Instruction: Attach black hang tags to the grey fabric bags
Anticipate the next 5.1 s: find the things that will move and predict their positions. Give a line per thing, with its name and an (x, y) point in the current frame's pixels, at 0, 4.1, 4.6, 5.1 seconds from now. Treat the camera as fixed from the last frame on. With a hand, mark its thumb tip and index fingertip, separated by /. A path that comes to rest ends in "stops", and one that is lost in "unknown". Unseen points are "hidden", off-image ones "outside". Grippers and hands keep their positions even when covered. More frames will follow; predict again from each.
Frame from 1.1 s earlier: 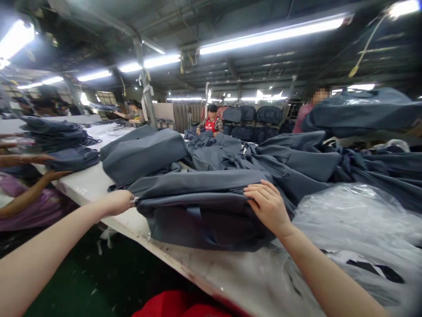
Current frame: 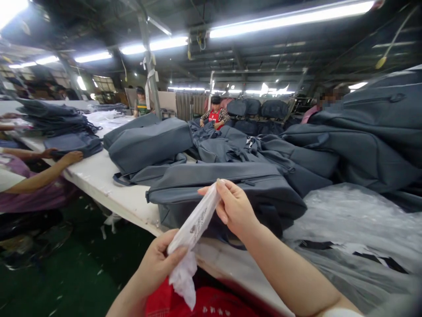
grey shoulder strap: hidden hidden (334, 156) (196, 161)
right hand: (218, 180)/(212, 193) (280, 207)/(282, 207) (328, 147)/(312, 152) (190, 154)/(186, 159)

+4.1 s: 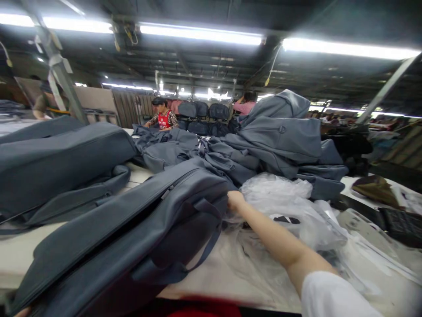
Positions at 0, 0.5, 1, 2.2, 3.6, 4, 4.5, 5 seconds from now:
grey fabric bag: hidden hidden hidden (152, 236) (150, 227) (159, 231) (147, 233) (152, 247)
white cloth: hidden hidden hidden outside outside outside outside (59, 277)
grey shoulder strap: hidden (238, 153) (80, 187) (55, 302) hidden hidden hidden hidden
right hand: (225, 199)/(227, 198) (232, 146)/(225, 151) (59, 181)/(67, 186) outside/(87, 284) outside outside/(52, 316) (101, 257)/(105, 241) (128, 309)/(130, 271)

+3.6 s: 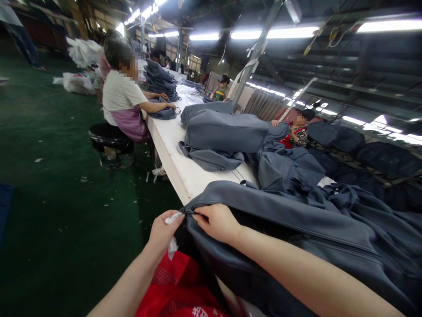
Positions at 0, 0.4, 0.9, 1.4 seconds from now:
grey fabric bag: (284, 242) (283, 252) (285, 247) (275, 259)
white cloth: (173, 231) (181, 226) (202, 222) (214, 207)
left hand: (184, 215)/(182, 218) (186, 220)/(188, 223) (206, 216)/(215, 207) (217, 204)/(224, 192)
right hand: (195, 216)/(195, 218) (195, 217)/(195, 219) (239, 222)/(237, 210) (255, 292)/(249, 255)

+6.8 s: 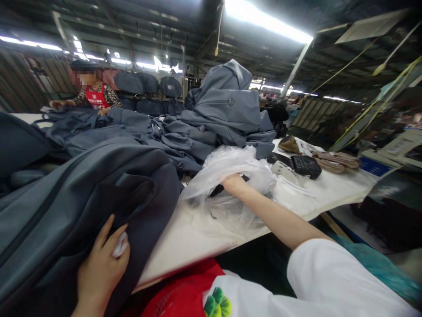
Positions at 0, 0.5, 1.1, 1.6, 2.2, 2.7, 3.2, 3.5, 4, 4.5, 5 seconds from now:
grey fabric bag: (92, 220) (71, 245) (71, 245) (71, 245) (71, 245) (71, 245) (71, 245) (71, 245) (71, 245) (71, 245) (64, 259)
white cloth: (120, 246) (156, 296) (164, 249) (160, 255) (155, 264) (158, 261) (151, 256) (150, 281) (151, 280) outside outside
black and white hang tag set: hidden (192, 240) (179, 239) (170, 259) (179, 255) (168, 263) (168, 243) (165, 255) (153, 267) (124, 305) outside
left hand: (125, 238)/(125, 225) (175, 241)/(185, 237) (173, 242)/(173, 226) (171, 257)/(160, 223) (164, 271)/(160, 222) (163, 263)/(150, 220) (160, 250)/(145, 216) (160, 252)/(137, 223) (163, 274)/(151, 235) (122, 313)/(134, 311) outside
right hand: (222, 180)/(218, 180) (212, 221)/(196, 218) (191, 244)/(179, 239) (188, 261)/(180, 250) (192, 248)/(184, 247) (175, 267)/(159, 244) (170, 250)/(156, 240) (163, 268)/(150, 250) (150, 264)/(156, 265) (127, 301)/(111, 298) (79, 255)/(71, 242)

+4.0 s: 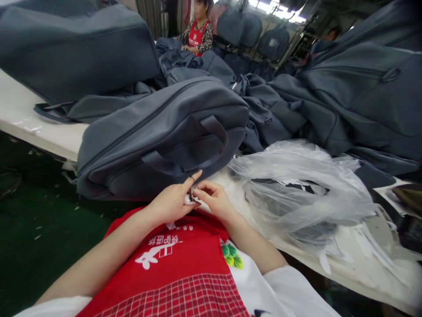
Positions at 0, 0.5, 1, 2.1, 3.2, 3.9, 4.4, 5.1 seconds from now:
grey fabric bag: (165, 141) (165, 141) (157, 147) (159, 147) (166, 147) (165, 145) stops
white cloth: (189, 200) (161, 213) (94, 209) (104, 181) (121, 174) (132, 171) (145, 173) (125, 178)
black and white hang tag set: (194, 194) (174, 199) (123, 195) (126, 176) (144, 162) (147, 168) (170, 164) (165, 162)
left hand: (197, 203)/(201, 172) (170, 202)/(175, 207) (114, 178)/(124, 188) (125, 151)/(127, 156) (118, 135)/(130, 134) (122, 143)/(134, 139) (133, 144)/(141, 141) (116, 148)/(131, 144)
right hand: (195, 190)/(197, 194) (181, 198)/(171, 189) (164, 151)/(160, 140) (147, 145)/(157, 144) (173, 133)/(177, 147) (160, 168)/(143, 161) (159, 206)/(148, 182) (165, 157)/(165, 162)

